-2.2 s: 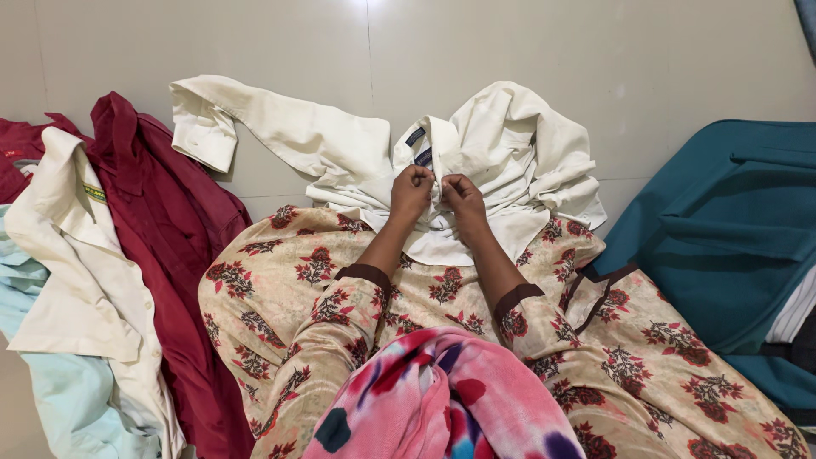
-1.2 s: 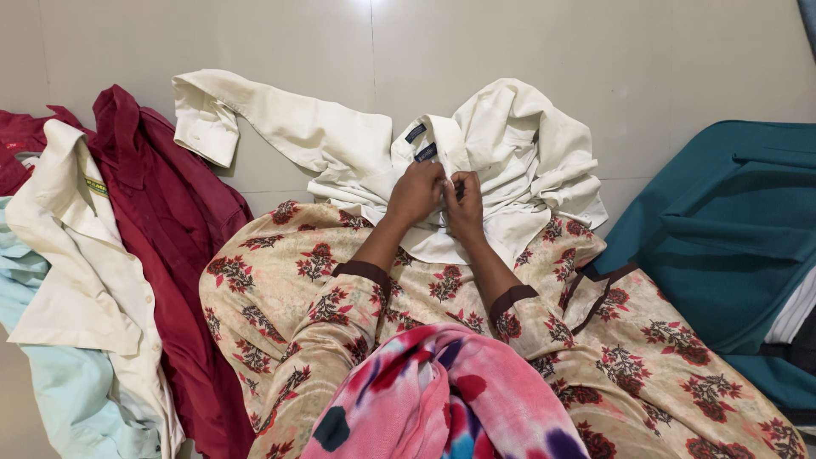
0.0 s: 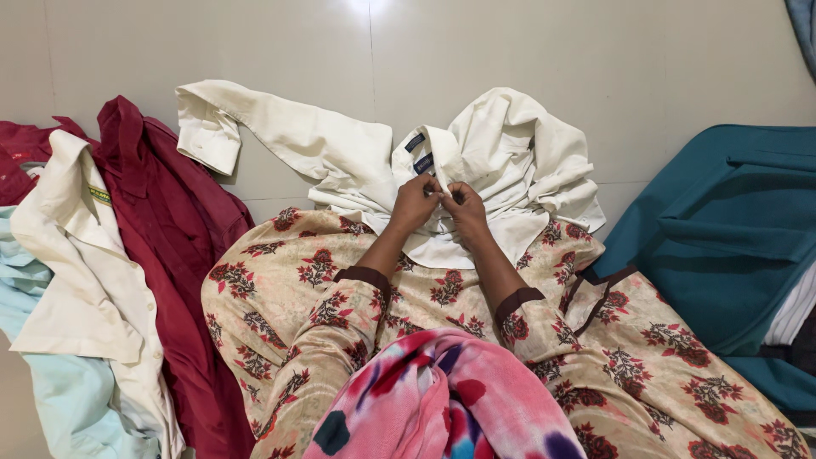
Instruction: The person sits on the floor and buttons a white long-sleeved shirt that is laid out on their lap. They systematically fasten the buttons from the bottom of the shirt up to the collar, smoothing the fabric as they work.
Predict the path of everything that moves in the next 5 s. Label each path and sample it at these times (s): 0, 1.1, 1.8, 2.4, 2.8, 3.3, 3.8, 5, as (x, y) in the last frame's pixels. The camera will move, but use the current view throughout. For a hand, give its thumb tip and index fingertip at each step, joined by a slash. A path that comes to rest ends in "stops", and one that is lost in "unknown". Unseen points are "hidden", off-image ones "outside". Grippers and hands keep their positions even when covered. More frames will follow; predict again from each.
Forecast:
left hand: (441, 194)/(436, 190) (437, 182)/(433, 178) (439, 182)/(435, 178) (443, 185)/(438, 183) (444, 184)/(436, 185) (439, 183)/(436, 184) (441, 165)/(439, 167) (443, 165)/(432, 151)
right hand: (440, 195)/(443, 193) (451, 183)/(445, 182) (446, 187)/(446, 182) (447, 188)/(448, 184) (446, 191)/(446, 185) (445, 189)/(446, 184) (444, 183)/(452, 169) (454, 172)/(457, 162)

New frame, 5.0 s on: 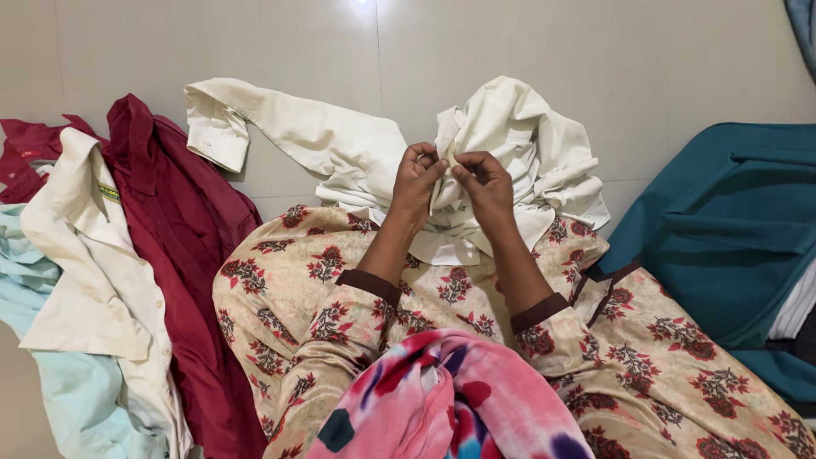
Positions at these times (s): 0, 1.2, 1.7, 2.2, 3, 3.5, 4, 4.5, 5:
white long-sleeved shirt: (450, 168) (453, 177) (459, 183) (457, 176) (459, 174) (459, 172) (460, 170) stops
left hand: (444, 164)/(433, 150) (452, 160)/(452, 163) (460, 164)/(455, 162) (462, 172)/(453, 160) (466, 179)/(460, 169) (457, 173)/(450, 165) (458, 177)/(454, 170) (456, 170)/(449, 162) (457, 177)/(456, 168)
right hand: (455, 170)/(458, 160) (460, 165)/(465, 157) (467, 168)/(473, 162) (468, 169)/(469, 163) (471, 174)/(477, 167) (465, 170)/(465, 171) (468, 171)/(469, 177) (475, 163)/(471, 167) (471, 167)/(469, 175)

